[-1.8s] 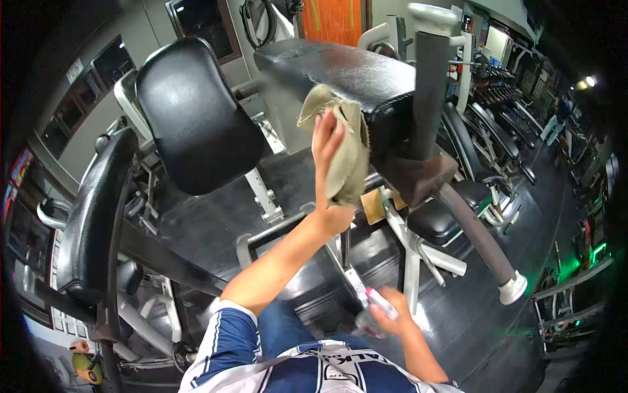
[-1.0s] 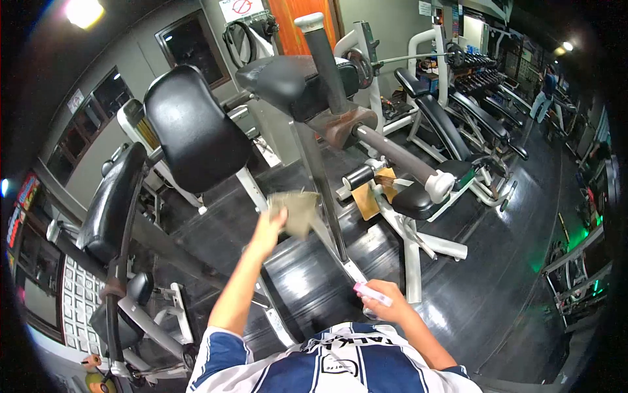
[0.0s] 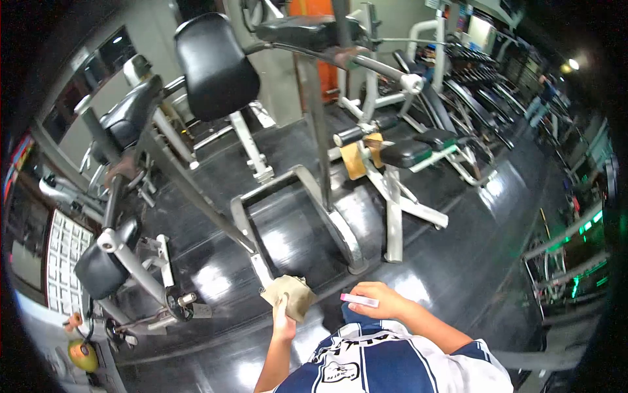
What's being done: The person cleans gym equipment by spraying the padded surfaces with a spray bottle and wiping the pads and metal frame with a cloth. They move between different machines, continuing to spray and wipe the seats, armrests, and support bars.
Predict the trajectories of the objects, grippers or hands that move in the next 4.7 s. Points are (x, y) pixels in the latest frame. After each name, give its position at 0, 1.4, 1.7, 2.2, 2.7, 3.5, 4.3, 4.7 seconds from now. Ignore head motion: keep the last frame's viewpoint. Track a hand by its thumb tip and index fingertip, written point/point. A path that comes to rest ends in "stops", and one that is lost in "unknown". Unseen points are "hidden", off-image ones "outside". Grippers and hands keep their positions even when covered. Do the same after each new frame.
khaki cleaning cloth: (290, 296) (428, 252) (436, 204) (412, 139) (401, 124) (388, 111) (384, 64) (377, 67)
clear spray bottle with pink nozzle: (359, 302) (508, 240) (513, 220) (472, 136) (453, 103) (383, 42) (396, 72) (389, 90)
left hand: (284, 293)/(286, 283) (426, 245)/(421, 242) (435, 196)/(427, 197) (410, 132)/(404, 138) (399, 118)/(390, 125) (389, 105)/(373, 113) (407, 81)/(393, 75) (398, 89)/(383, 89)
right hand: (351, 305)/(353, 299) (504, 239)/(502, 238) (511, 214)/(506, 218) (468, 134)/(467, 136) (450, 101)/(448, 106) (376, 36)/(375, 42) (393, 66)/(380, 66) (376, 61)/(365, 57)

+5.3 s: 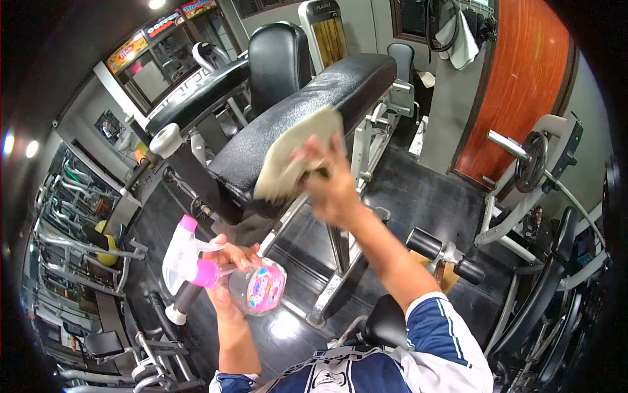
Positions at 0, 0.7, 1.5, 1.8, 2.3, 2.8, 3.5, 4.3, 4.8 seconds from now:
khaki cleaning cloth: (297, 152) (387, 62) (362, 135) (288, 221) (247, 244) (334, 271) (410, 145) (371, 115) (367, 125)
clear spray bottle with pink nozzle: (234, 275) (234, 271) (228, 301) (226, 313) (231, 323) (254, 297) (272, 254) (274, 251) (277, 252)
left hand: (221, 292)/(220, 228) (202, 281)/(217, 229) (210, 310)/(220, 263) (219, 316)/(215, 282) (223, 324)/(221, 297) (278, 293)/(268, 274) (284, 262)/(265, 248) (285, 265)/(257, 253) (286, 267)/(258, 253)
right hand: (308, 182)/(292, 173) (389, 86)/(389, 62) (358, 154)/(361, 131) (285, 246)/(267, 240) (266, 257)/(247, 252) (340, 269)/(339, 239) (406, 148)/(408, 141) (369, 132)/(377, 108) (351, 135)/(359, 117)

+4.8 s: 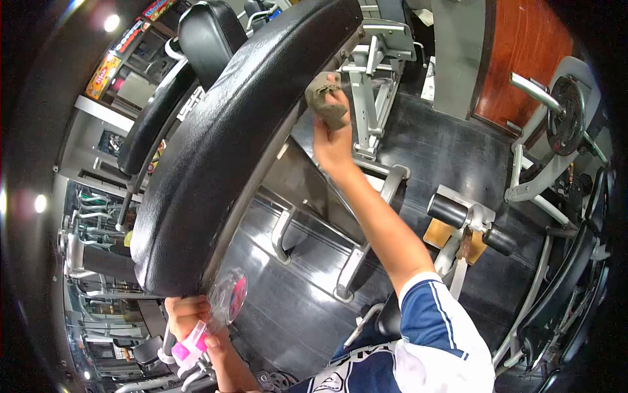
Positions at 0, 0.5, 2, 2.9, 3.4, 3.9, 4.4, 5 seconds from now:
khaki cleaning cloth: (327, 98) (283, 176) (368, 243) (377, 238) (373, 235) (307, 216) (340, 252) (341, 192)
clear spray bottle with pink nozzle: (214, 316) (211, 318) (329, 287) (323, 257) (321, 254) (298, 264) (318, 278) (320, 250)
left hand: (214, 342)/(201, 314) (213, 332)/(203, 305) (341, 285)/(333, 277) (333, 255)/(329, 250) (330, 253)/(325, 246) (296, 251)/(290, 241) (318, 271)/(314, 262) (320, 240)/(306, 223)
right hand: (308, 117)/(310, 90) (281, 198)/(267, 182) (371, 239)/(367, 239) (383, 235)/(380, 233) (378, 233)/(375, 231) (298, 237)/(296, 224) (346, 245)/(342, 245) (344, 207)/(342, 193)

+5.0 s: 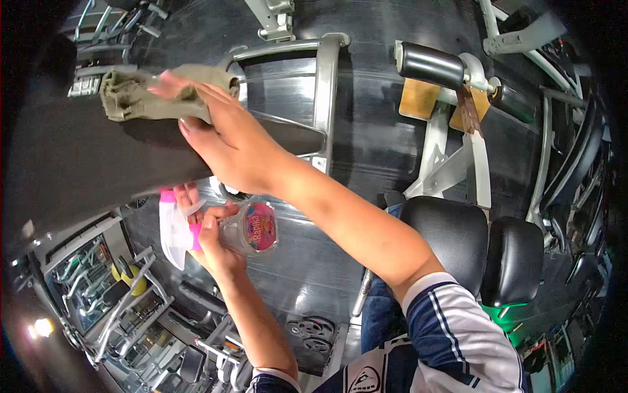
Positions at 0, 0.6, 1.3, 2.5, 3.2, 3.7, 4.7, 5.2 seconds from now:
khaki cleaning cloth: (162, 93) (173, 85) (239, 96) (264, 131) (266, 132) (261, 146) (320, 150) (330, 143)
clear spray bottle with pink nozzle: (224, 230) (234, 225) (235, 225) (226, 218) (231, 229) (236, 281) (244, 242) (261, 236)
left hand: (206, 215)/(179, 188) (210, 217)/(179, 190) (209, 211)/(176, 191) (215, 200)/(193, 175) (225, 212)/(198, 182) (239, 276)/(232, 253) (249, 237)/(246, 216) (270, 233)/(273, 221)
right hand: (188, 125)/(176, 93) (200, 101)/(189, 94) (238, 117)/(234, 106) (269, 151)/(275, 130) (263, 156)/(269, 130) (254, 169)/(250, 140) (310, 154)/(316, 146) (323, 145)/(322, 149)

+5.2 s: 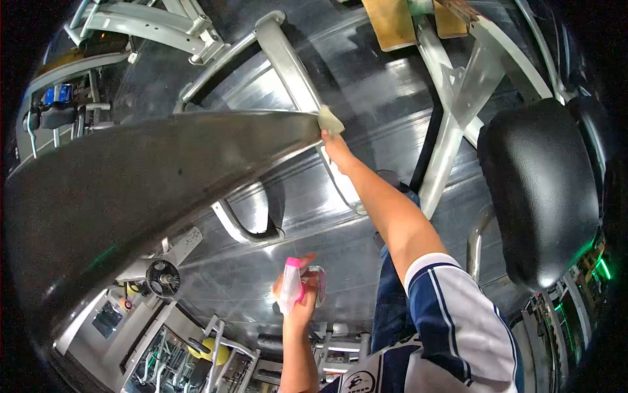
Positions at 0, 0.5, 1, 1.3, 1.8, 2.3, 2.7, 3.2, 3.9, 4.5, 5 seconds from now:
khaki cleaning cloth: (330, 121) (310, 230) (444, 281) (457, 290) (464, 290) (448, 223) (447, 295) (443, 299) (450, 288) (509, 295) (543, 286)
clear spray bottle with pink nozzle: (300, 285) (319, 329) (381, 359) (401, 356) (383, 351) (390, 351) (371, 355) (382, 356) (407, 350) (486, 330) (575, 275)
left hand: (311, 275)/(307, 257) (330, 324)/(329, 314) (398, 355)/(394, 346) (417, 353)/(412, 346) (399, 348)/(393, 339) (403, 350)/(400, 341) (384, 354)/(380, 345) (392, 354)/(390, 346) (417, 349)/(417, 342) (496, 329)/(493, 320) (580, 271)/(579, 259)
right hand: (322, 127)/(324, 133) (317, 229)/(308, 222) (450, 282)/(444, 274) (466, 295)/(460, 282) (457, 304)/(456, 290) (464, 229)/(465, 214) (454, 302)/(453, 292) (456, 306)/(450, 301) (453, 298)/(447, 292) (511, 304)/(509, 293) (544, 293)/(542, 284)

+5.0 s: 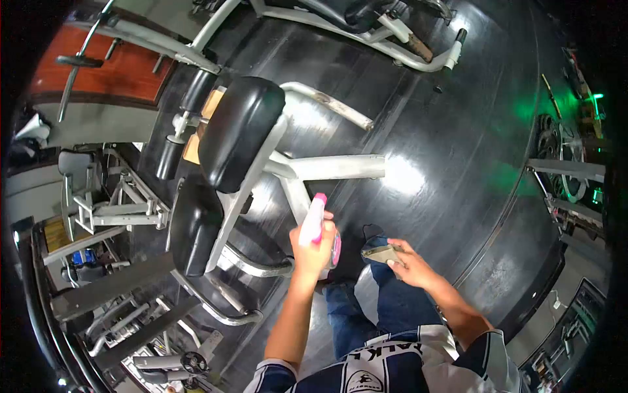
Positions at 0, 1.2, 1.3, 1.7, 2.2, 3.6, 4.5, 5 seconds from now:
khaki cleaning cloth: (381, 254) hidden hidden (341, 128) (449, 306) (358, 356) (324, 314) (306, 316)
clear spray bottle with pink nozzle: (320, 231) (329, 249) (330, 251) (327, 277) (309, 359) (310, 381) (298, 367) (270, 377)
left hand: (328, 219)/(325, 209) (339, 240)/(334, 235) (342, 240)/(338, 236) (341, 274)/(336, 267) (319, 358)/(315, 349) (317, 377)/(308, 354) (298, 360)/(297, 333) (262, 372)/(260, 342)
right hand: (390, 260)/(386, 252) (285, 95)/(280, 91) (287, 95)/(280, 91) (356, 135)/(339, 124) (444, 309)/(446, 300) (353, 344)/(344, 325) (329, 313)/(320, 267) (306, 307)/(309, 299)

